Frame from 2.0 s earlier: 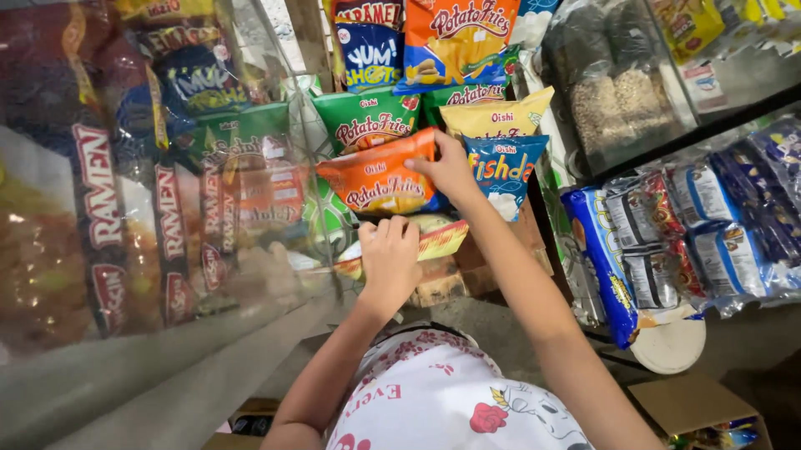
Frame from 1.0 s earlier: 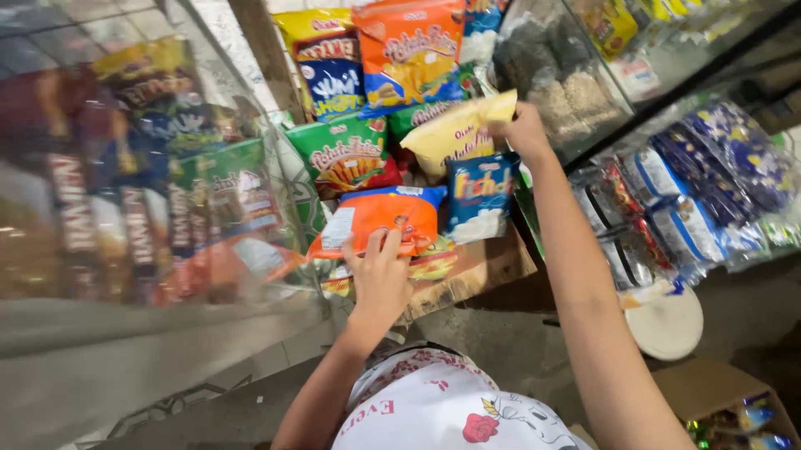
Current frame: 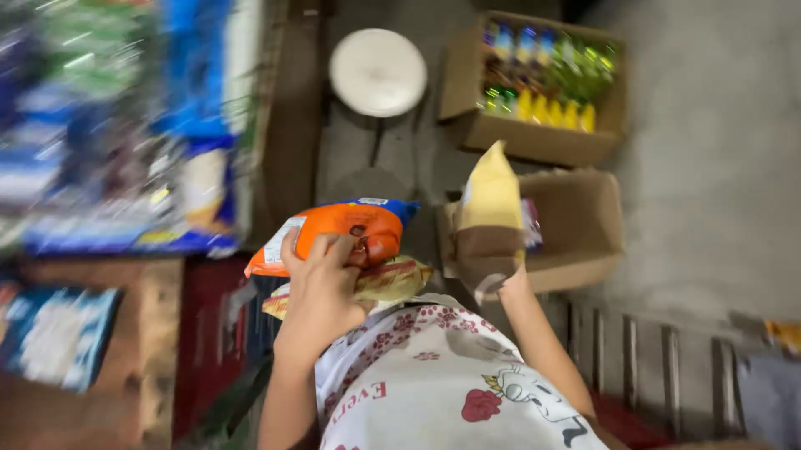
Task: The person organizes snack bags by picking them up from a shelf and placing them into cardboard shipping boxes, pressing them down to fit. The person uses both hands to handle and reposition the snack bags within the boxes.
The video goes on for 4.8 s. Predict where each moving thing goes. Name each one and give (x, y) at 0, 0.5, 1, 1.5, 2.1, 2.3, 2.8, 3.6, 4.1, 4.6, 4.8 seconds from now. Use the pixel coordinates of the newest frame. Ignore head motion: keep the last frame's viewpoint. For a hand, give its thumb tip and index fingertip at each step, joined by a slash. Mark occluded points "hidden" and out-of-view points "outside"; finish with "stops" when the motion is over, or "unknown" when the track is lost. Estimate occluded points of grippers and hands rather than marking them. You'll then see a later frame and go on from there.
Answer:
orange Potato Fries bag: (335, 235) (430, 102) outside (483, 13) (474, 45) (477, 46) (487, 36) (526, 48) (555, 98) (526, 109) (527, 102)
pale green Oishi snack bag: (386, 283) (458, 146) (468, 13) (510, 27) (505, 48) (508, 46) (518, 35) (504, 35) (534, 83) (507, 101) (509, 91)
cream and brown Potato Fries bag: (489, 219) (522, 195) (523, 107) (532, 94) (516, 102) (518, 98) (497, 96) (491, 102) stops
left hand: (371, 300)/(359, 280) (440, 158)/(437, 136) (453, 15)/(452, 4) (499, 33)/(495, 19) (497, 51)/(490, 47) (500, 48)/(491, 45) (508, 40)/(503, 35) (535, 60)/(539, 58) (540, 105)/(546, 102) (507, 119)/(521, 112) (510, 115)/(523, 105)
right hand: (530, 225)/(491, 211) (520, 223)/(515, 216) (537, 119)/(529, 116) (529, 105)/(547, 99) (534, 103)/(538, 115) (534, 84)/(529, 100) (497, 97)/(512, 98) (554, 42)/(554, 44) (559, 94)/(562, 100) (527, 97)/(537, 102) (528, 93)/(534, 96)

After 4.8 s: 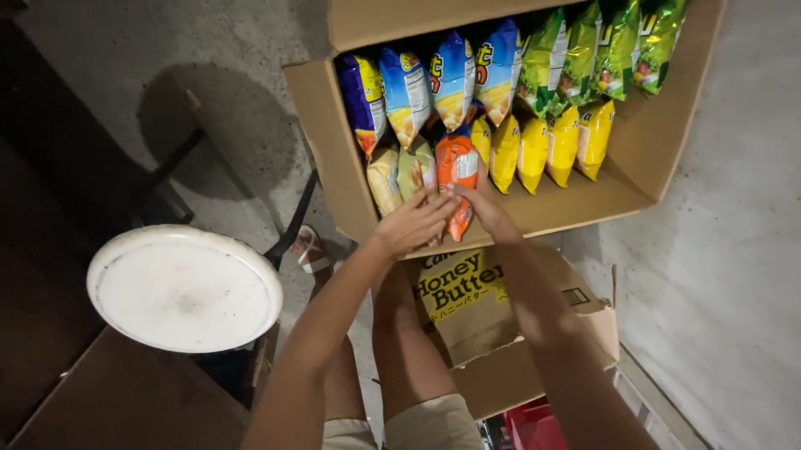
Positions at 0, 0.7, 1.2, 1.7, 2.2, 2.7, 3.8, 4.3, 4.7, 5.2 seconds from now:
orange Potato Fries bag: (457, 177) (455, 176) (473, 166) stops
left hand: (429, 236)/(447, 207) (413, 231)/(434, 172) (384, 337)/(384, 291) outside outside outside outside outside outside outside
right hand: (452, 185)/(470, 148) (437, 195)/(459, 147) (423, 285)/(452, 234) (391, 340)/(398, 310) outside outside outside outside outside outside

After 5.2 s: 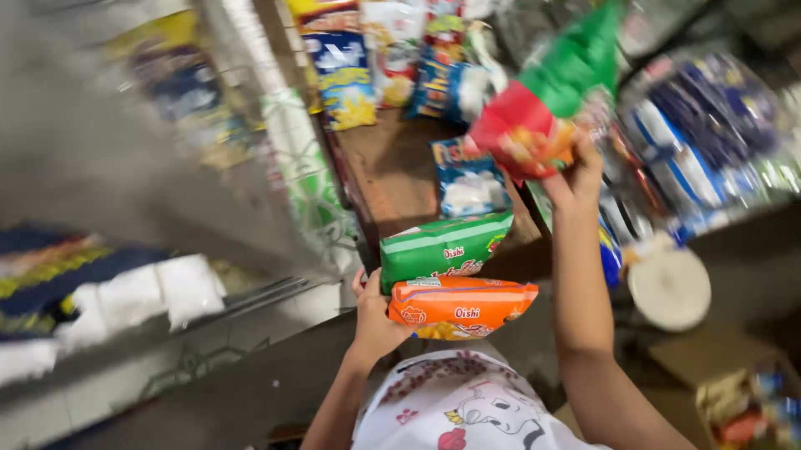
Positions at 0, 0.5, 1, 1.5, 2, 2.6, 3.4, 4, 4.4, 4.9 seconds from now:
orange Potato Fries bag: (461, 307) (584, 363) (705, 418) (776, 387) outside outside outside outside outside outside
green and red Potato Fries bag: (444, 247) (555, 308) (691, 347) (800, 377) outside outside outside outside outside outside
green and red Potato Fries bag: (548, 103) (663, 315) (791, 437) outside (767, 414) outside outside outside stops
left hand: (429, 321)/(420, 294) (548, 356)/(546, 335) (687, 417)/(690, 382) (764, 376)/(776, 365) (794, 341)/(795, 337) (798, 400)/(798, 394) outside outside outside outside
right hand: (583, 147)/(571, 141) (736, 346)/(715, 317) outside outside (795, 445)/(776, 428) outside outside outside outside outside

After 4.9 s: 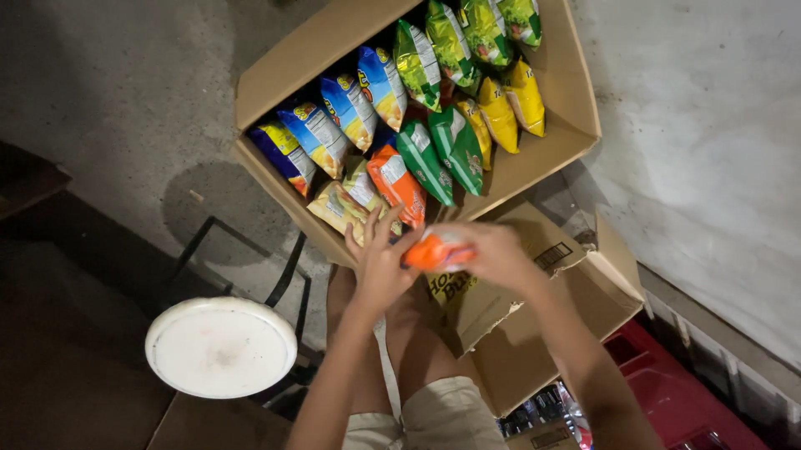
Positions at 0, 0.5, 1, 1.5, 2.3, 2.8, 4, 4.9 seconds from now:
orange Potato Fries bag: (397, 185) (397, 185) (397, 185) (403, 172) (443, 182) (459, 182) (321, 202) (368, 211)
pale green Oishi snack bag: (364, 194) (364, 194) (364, 194) (370, 193) (388, 231) (360, 259) (382, 239) (366, 243)
cream and brown Potato Fries bag: (335, 209) (335, 209) (335, 209) (336, 205) (346, 226) (360, 209) (364, 224) (323, 235)
orange Potato Fries bag: (438, 251) (479, 117) (466, 133) stops
left hand: (420, 265)/(422, 229) (398, 257)/(383, 224) (371, 235)/(350, 233) (390, 203)/(349, 209) (383, 272)/(369, 267) (383, 237)/(381, 231) (383, 249)/(367, 237) (373, 250)/(362, 229)
right hand: (444, 259)/(437, 225) (480, 139)/(500, 108) (452, 180)/(465, 160) (405, 195)/(424, 171) (458, 200)/(470, 178) (473, 208)/(490, 181) (358, 214)/(344, 189) (408, 278)/(408, 273)

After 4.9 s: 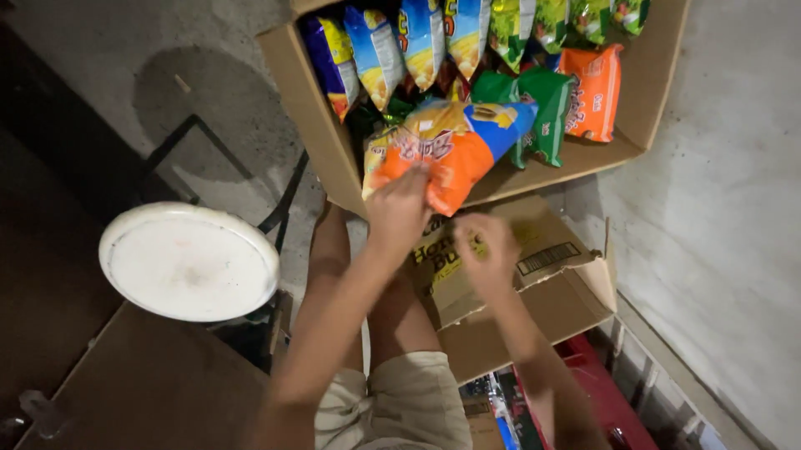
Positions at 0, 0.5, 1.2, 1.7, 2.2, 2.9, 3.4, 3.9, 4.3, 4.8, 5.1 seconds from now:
orange Potato Fries bag: (448, 148) (391, 124) (394, 132) stops
cream and brown Potato Fries bag: (377, 162) (377, 162) (413, 164) (415, 168) (419, 160) stops
orange Potato Fries bag: (591, 93) (591, 93) (591, 93) (591, 93) (591, 93) (591, 93) (591, 93) (594, 81) (637, 130) (478, 102) (485, 102)
green and red Potato Fries bag: (548, 115) (548, 115) (548, 115) (548, 115) (548, 115) (553, 102) (496, 139) (501, 129) (494, 136) (500, 143) (500, 143)
green and red Potato Fries bag: (497, 93) (497, 93) (507, 109) (537, 191) (536, 170) (512, 171) (535, 169) (509, 176) stops
left hand: (427, 195)/(424, 168) (424, 126)/(417, 125) (454, 195)/(475, 161) (448, 204)/(472, 181) (446, 199)/(451, 187) (465, 194)/(464, 187) (477, 212)/(475, 213) (482, 185)/(489, 144) (466, 196)/(475, 164) (459, 200)/(464, 172) (449, 183)/(450, 152)
right hand: (457, 235)/(459, 229) (464, 152)/(473, 143) (503, 135)/(533, 114) (546, 203)/(546, 198) (552, 175)/(550, 170) (551, 118)/(573, 111) (494, 144)/(496, 152) (584, 108)/(622, 88) (625, 151)/(641, 142) (477, 105)/(484, 110) (525, 98)/(521, 105)

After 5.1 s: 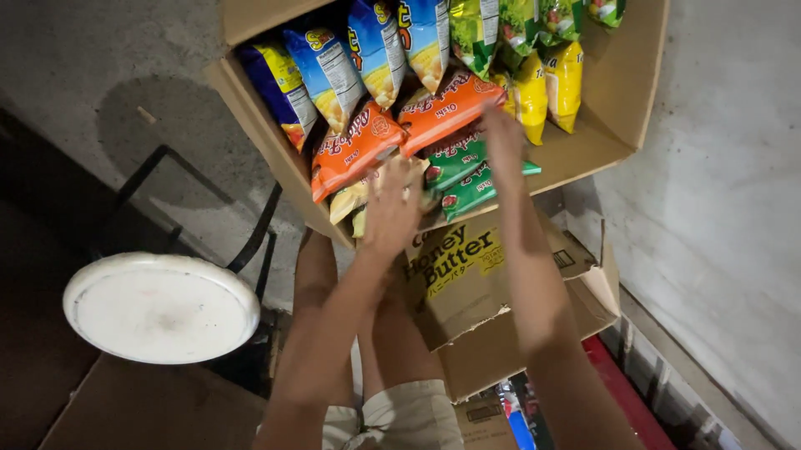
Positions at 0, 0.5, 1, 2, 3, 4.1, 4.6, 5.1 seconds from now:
left hand: (420, 200)/(416, 169) (376, 190)/(406, 166) (365, 232)/(381, 203) (312, 365)/(322, 325) outside outside outside outside
right hand: (491, 105)/(491, 110) (517, 102)/(520, 107) (524, 154)/(541, 137) (382, 445)/(369, 433) outside outside outside outside

